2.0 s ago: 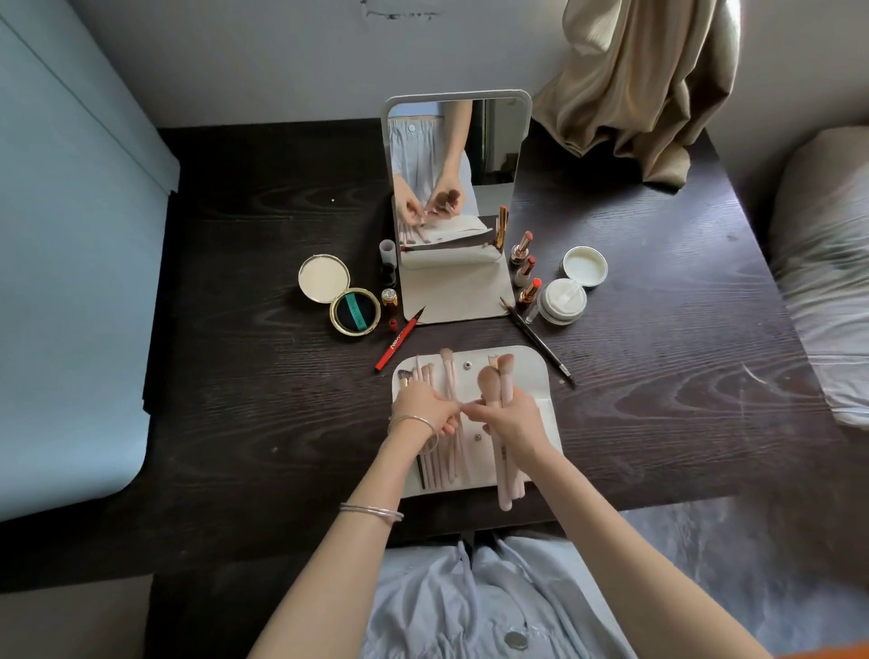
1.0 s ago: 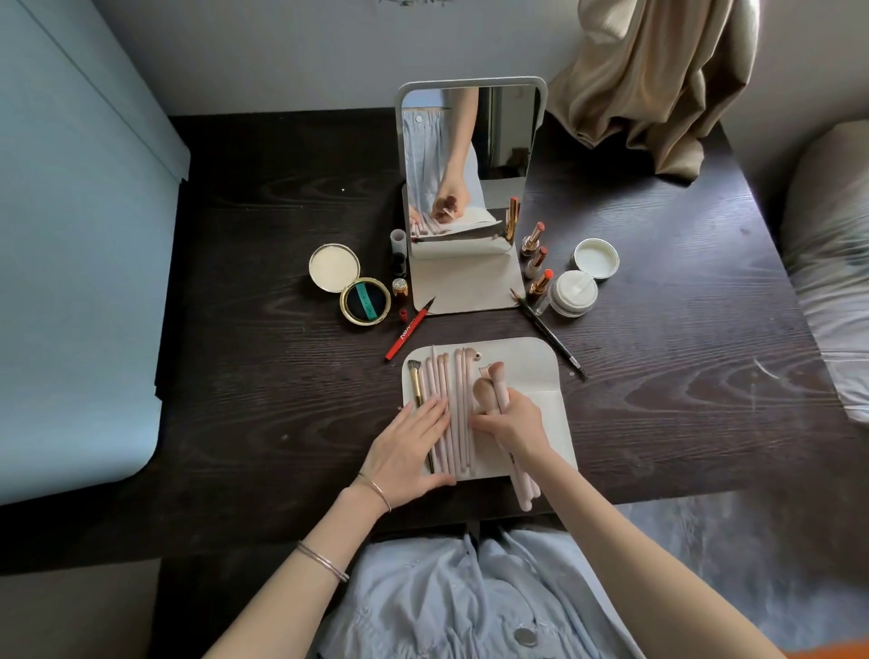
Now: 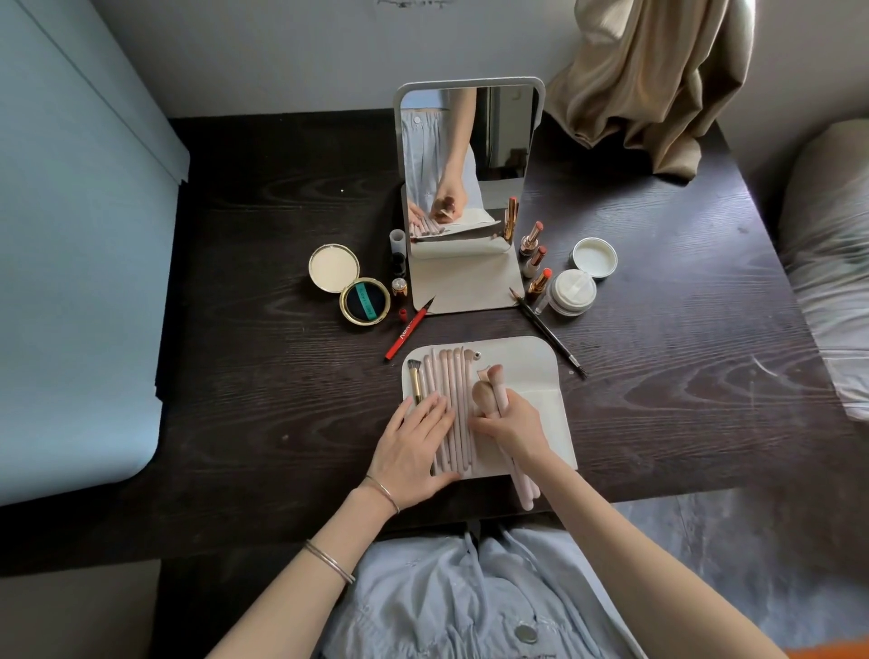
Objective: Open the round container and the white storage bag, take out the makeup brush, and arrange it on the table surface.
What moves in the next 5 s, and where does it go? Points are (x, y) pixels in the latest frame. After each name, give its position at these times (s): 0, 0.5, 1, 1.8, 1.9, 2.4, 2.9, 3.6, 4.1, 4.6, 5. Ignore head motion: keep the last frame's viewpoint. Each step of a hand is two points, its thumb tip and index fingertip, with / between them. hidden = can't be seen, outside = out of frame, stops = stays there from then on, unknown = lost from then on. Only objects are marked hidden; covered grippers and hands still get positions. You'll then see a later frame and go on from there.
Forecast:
large pink powder brush: (505, 444) (504, 445) (502, 445) (498, 444) (500, 444) (492, 428) (474, 428) (406, 427) (406, 428) (420, 425) (454, 422)
flat pink brush with gold ferrule: hidden hidden hidden hidden hidden (494, 400) (489, 395) (419, 393) (418, 396) (432, 393) (474, 390)
medium pink blush brush: (513, 429) (515, 432) (513, 431) (509, 431) (511, 432) (512, 421) (512, 413) (486, 402) (490, 408) (482, 408) (482, 408)
pink tapered brush: hidden hidden hidden hidden hidden hidden (498, 414) (429, 408) (429, 410) (443, 408) (483, 413)
left hand: (461, 475)/(448, 414) (459, 477)/(449, 411) (464, 479)/(461, 417) (465, 481)/(460, 421) (466, 481)/(461, 421) (510, 414)/(491, 386) (505, 406)/(511, 402) (434, 409)/(432, 397) (433, 411)/(431, 399) (446, 411)/(445, 399) (485, 413)/(485, 405)
right hand: (469, 419)/(483, 411) (472, 420)/(485, 413) (471, 417)/(486, 416) (473, 416)/(485, 411) (473, 416)/(485, 413) (490, 387)/(482, 383) (489, 385)/(481, 372) (474, 389)/(475, 387) (478, 396)/(498, 389) (474, 386)/(496, 402) (472, 401)/(480, 394)

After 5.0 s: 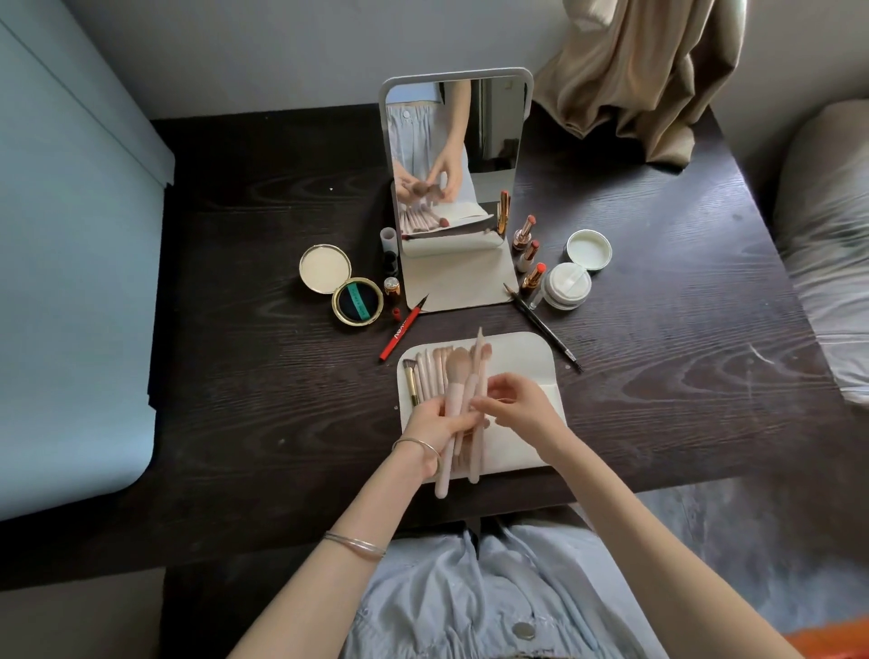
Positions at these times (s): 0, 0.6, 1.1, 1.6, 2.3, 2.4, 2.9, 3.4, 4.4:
large pink powder brush: (451, 421) (435, 424) (439, 423) (457, 422) (457, 418) (459, 419) (498, 406) (522, 402) (522, 402)
flat pink brush with gold ferrule: (470, 389) (453, 395) (459, 397) (478, 398) (503, 407) stops
left hand: (481, 412)/(482, 403) (462, 414)/(462, 405) (467, 414)/(464, 403) (488, 411)/(485, 404) (470, 406)/(474, 398) (470, 405)/(475, 399) (504, 390)/(501, 380) (494, 458)/(494, 423) (516, 449)/(500, 420)
right hand: (468, 399)/(476, 392) (482, 397)/(499, 390) (481, 395)/(500, 391) (482, 382)/(484, 387) (499, 401)/(508, 393) (502, 399)/(511, 392) (490, 407)/(499, 404) (515, 406)/(523, 410) (516, 408)/(529, 406)

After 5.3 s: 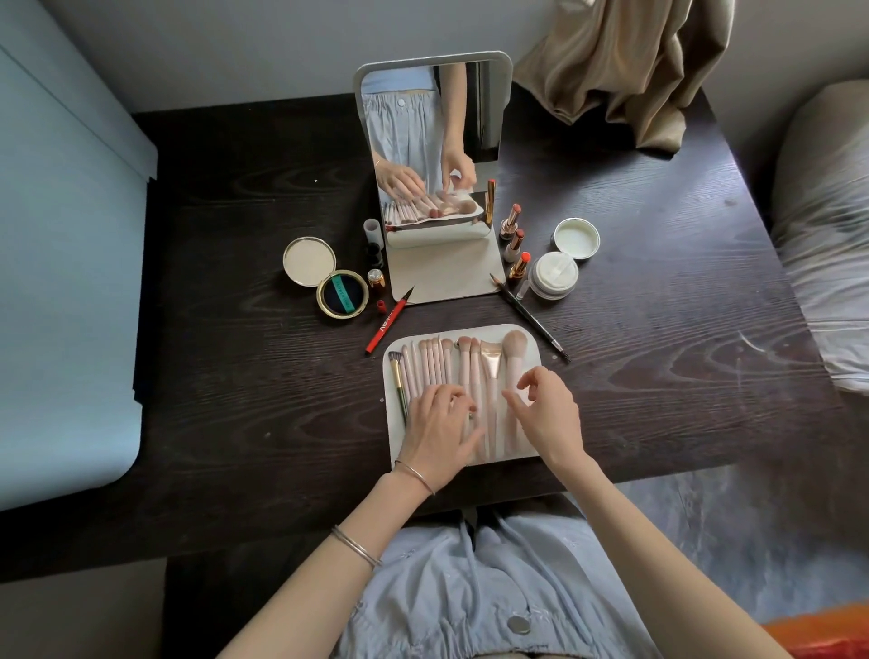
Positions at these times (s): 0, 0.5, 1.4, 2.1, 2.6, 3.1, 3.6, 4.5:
left hand: (481, 428)/(469, 412) (459, 385)/(452, 384) (463, 386)/(453, 389) (438, 424)/(447, 386) (451, 461)/(448, 398) (455, 460)/(450, 400) (434, 461)/(417, 396) (439, 459)/(427, 399)
right hand: (506, 388)/(520, 387) (484, 386)/(486, 375) (480, 384)/(486, 390) (460, 406)/(450, 390) (466, 418)/(454, 393) (467, 419)/(455, 400) (451, 439)/(445, 401) (453, 456)/(441, 402)

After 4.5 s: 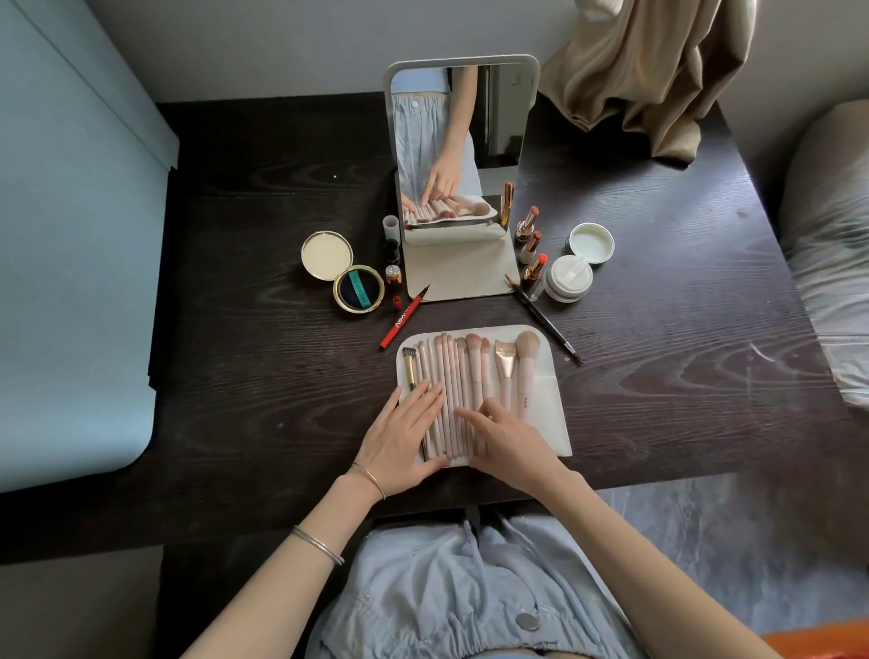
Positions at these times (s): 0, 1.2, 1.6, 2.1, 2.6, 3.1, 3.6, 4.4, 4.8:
left hand: (451, 456)/(440, 396) (453, 455)/(442, 399) (451, 456)/(444, 402) (442, 457)/(433, 395) (442, 456)/(439, 401) (491, 460)/(487, 398) (496, 457)/(497, 401) (490, 432)/(488, 384) (478, 424)/(464, 382)
right hand: (465, 453)/(454, 399) (470, 441)/(463, 406) (469, 453)/(462, 407) (515, 402)/(516, 390) (516, 408)/(515, 393) (516, 388)/(524, 396) (511, 387)/(523, 398) (509, 396)/(518, 410) (506, 401)/(517, 411)

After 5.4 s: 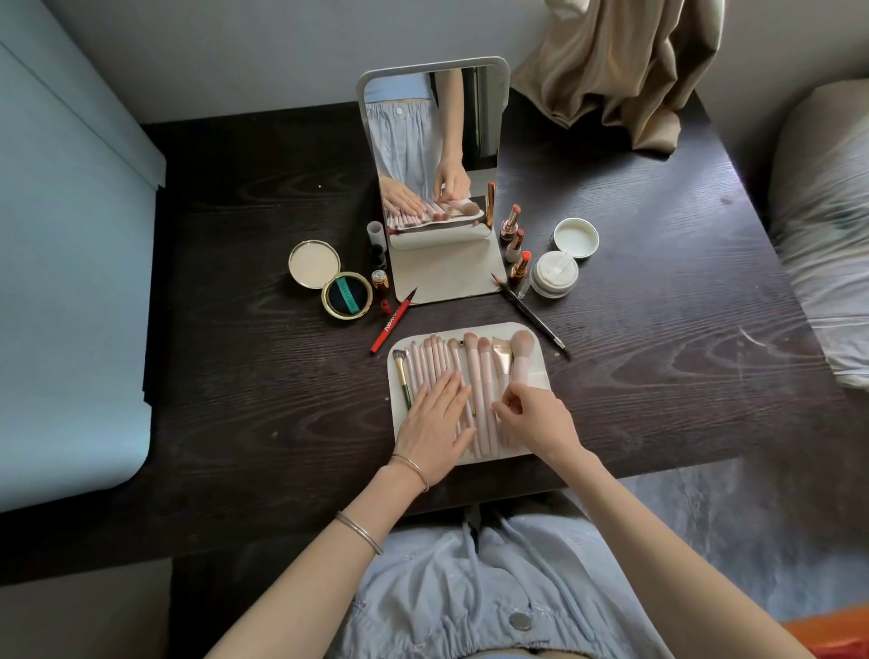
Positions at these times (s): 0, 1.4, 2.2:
left hand: (477, 421)/(467, 375) (470, 423)/(464, 372) (488, 456)/(481, 392)
right hand: (496, 400)/(508, 410) (500, 396)/(512, 407) (503, 424)/(520, 407)

